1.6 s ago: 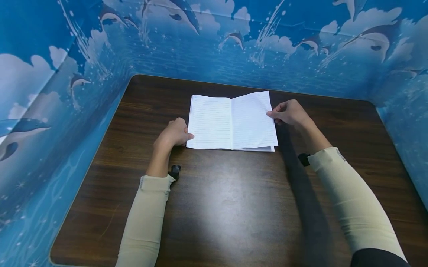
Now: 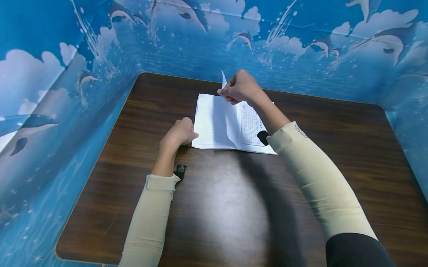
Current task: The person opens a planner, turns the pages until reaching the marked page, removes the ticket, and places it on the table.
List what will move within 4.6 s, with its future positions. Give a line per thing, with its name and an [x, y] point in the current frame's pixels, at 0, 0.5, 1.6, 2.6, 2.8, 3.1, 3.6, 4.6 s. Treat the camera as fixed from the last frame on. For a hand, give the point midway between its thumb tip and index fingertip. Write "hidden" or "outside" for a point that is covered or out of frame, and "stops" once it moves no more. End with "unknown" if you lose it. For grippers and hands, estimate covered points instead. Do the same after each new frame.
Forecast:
printed paper ticket: [252, 122] [252, 122] [280, 124] [298, 128] [297, 128] [289, 117] [280, 119] [261, 121]
right hand: [217, 94] [196, 110] [250, 120] [301, 121] [300, 122] [288, 108] unknown

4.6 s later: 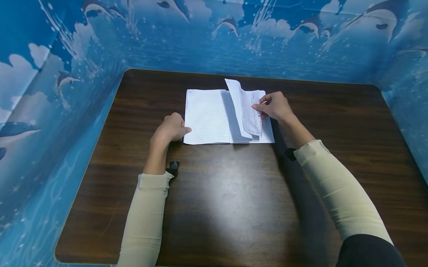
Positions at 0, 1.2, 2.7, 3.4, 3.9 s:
printed paper ticket: [251, 112] [297, 106] [297, 114] stops
left hand: [181, 132] [181, 131] [181, 131] [189, 119] [224, 100]
right hand: [251, 106] [301, 100] [264, 118] [264, 118] [258, 115]

